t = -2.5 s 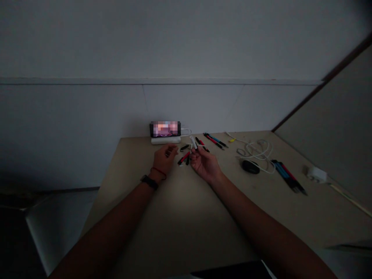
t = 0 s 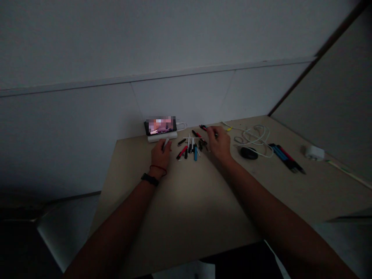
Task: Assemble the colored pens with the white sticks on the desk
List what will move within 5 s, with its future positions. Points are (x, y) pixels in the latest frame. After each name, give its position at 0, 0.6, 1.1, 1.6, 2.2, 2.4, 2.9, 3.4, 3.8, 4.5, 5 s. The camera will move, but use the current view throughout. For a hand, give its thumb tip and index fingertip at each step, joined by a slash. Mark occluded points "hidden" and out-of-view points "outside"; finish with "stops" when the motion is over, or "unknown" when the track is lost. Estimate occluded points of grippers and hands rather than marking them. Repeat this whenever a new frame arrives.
white pen barrel with black clip: (165, 143) (164, 144) (163, 145) (163, 146) (164, 146) (167, 146) (172, 147) stops
blue and black pen barrel: (195, 153) (195, 153) (195, 153) (192, 154) (193, 158) (193, 158) (193, 158) (193, 158) (193, 158) (197, 161) (199, 163)
left hand: (170, 142)/(169, 148) (168, 141)/(169, 149) (167, 141)/(171, 146) (167, 141)/(172, 147) (169, 142)/(172, 149) (171, 143)/(173, 151) (178, 147)/(178, 146) (178, 147)/(178, 147) (176, 147)/(178, 148) stops
right hand: (211, 131)/(207, 132) (201, 141)/(202, 143) (200, 150)/(199, 148) (198, 156)/(199, 155) (209, 152)/(207, 154) (206, 148)/(204, 149) (194, 144)/(192, 145) (193, 142)/(194, 141) (198, 139)/(198, 140) (195, 149)/(194, 150) (195, 150)/(194, 151)

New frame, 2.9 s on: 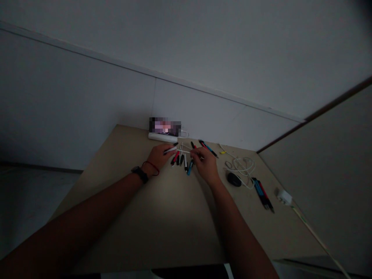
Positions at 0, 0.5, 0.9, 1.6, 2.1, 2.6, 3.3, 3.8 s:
blue and black pen barrel: (190, 167) (190, 167) (190, 167) (189, 171) (190, 173) (191, 175) (192, 173) (192, 171)
right hand: (193, 154)/(190, 155) (193, 152)/(193, 151) (197, 150)/(196, 151) (189, 159)/(188, 160) (190, 160)/(188, 160) (188, 160)/(186, 160) (187, 160)/(184, 159) (189, 152)/(188, 151)

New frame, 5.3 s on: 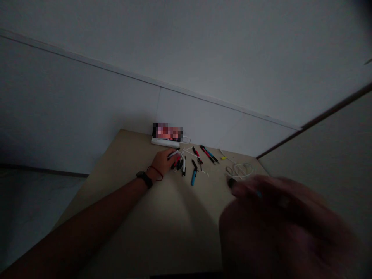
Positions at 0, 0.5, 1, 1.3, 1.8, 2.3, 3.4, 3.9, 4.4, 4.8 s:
thin white refill stick: hidden hidden hidden hidden (188, 157) (197, 155) (192, 158) stops

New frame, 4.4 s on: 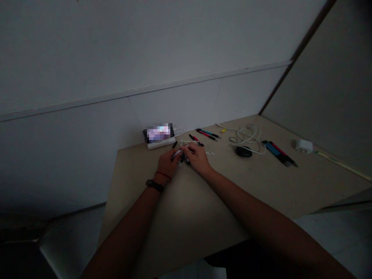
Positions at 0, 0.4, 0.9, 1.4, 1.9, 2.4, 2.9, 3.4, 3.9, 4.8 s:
white pen barrel with black clip: (176, 153) (175, 153) (175, 152) (175, 152) (174, 153) (170, 150) (169, 150) (169, 150) (172, 154) (164, 155)
thin white refill stick: (188, 147) (187, 148) (187, 148) (186, 148) (186, 149) (204, 135) (202, 144) hidden hidden hidden
left hand: (181, 153)/(181, 155) (178, 152)/(179, 150) (178, 152)/(179, 150) (178, 153)/(180, 150) (177, 153)/(180, 150) (174, 148)/(175, 151) (174, 148)/(175, 154) (173, 149)/(174, 154) (184, 156)/(181, 153) (170, 152)/(172, 154)
right hand: (181, 147)/(182, 154) (181, 148)/(179, 153) (179, 149)/(178, 154) (179, 149)/(178, 154) (178, 151)/(177, 156) (204, 132)/(200, 131) (200, 147)/(201, 147) (194, 143)/(195, 145) (180, 153)/(182, 155) (190, 149)/(185, 148)

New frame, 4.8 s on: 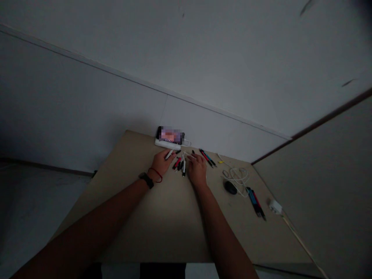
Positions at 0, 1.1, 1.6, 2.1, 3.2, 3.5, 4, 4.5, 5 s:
white pen barrel with black clip: (169, 155) (172, 159) (171, 160) (171, 160) (172, 164) stops
left hand: (176, 156)/(175, 158) (178, 160)/(175, 165) (177, 160)/(175, 165) (177, 161)/(175, 165) (177, 166)/(175, 168) stops
right hand: (191, 162)/(186, 159) (186, 163)/(182, 161) (185, 164)/(181, 164) (187, 164)/(183, 161) (189, 160)/(190, 155) stops

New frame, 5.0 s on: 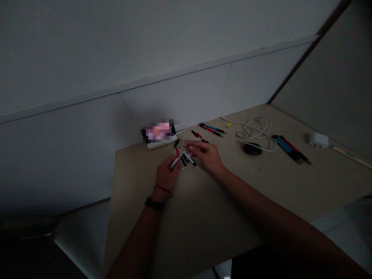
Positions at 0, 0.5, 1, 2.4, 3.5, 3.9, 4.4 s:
right hand: (189, 148)/(186, 145) (184, 154)/(182, 149) (185, 154)/(183, 146) (184, 157)/(181, 155) (198, 150)/(190, 151) (196, 150)/(190, 150) (182, 159)/(182, 157)

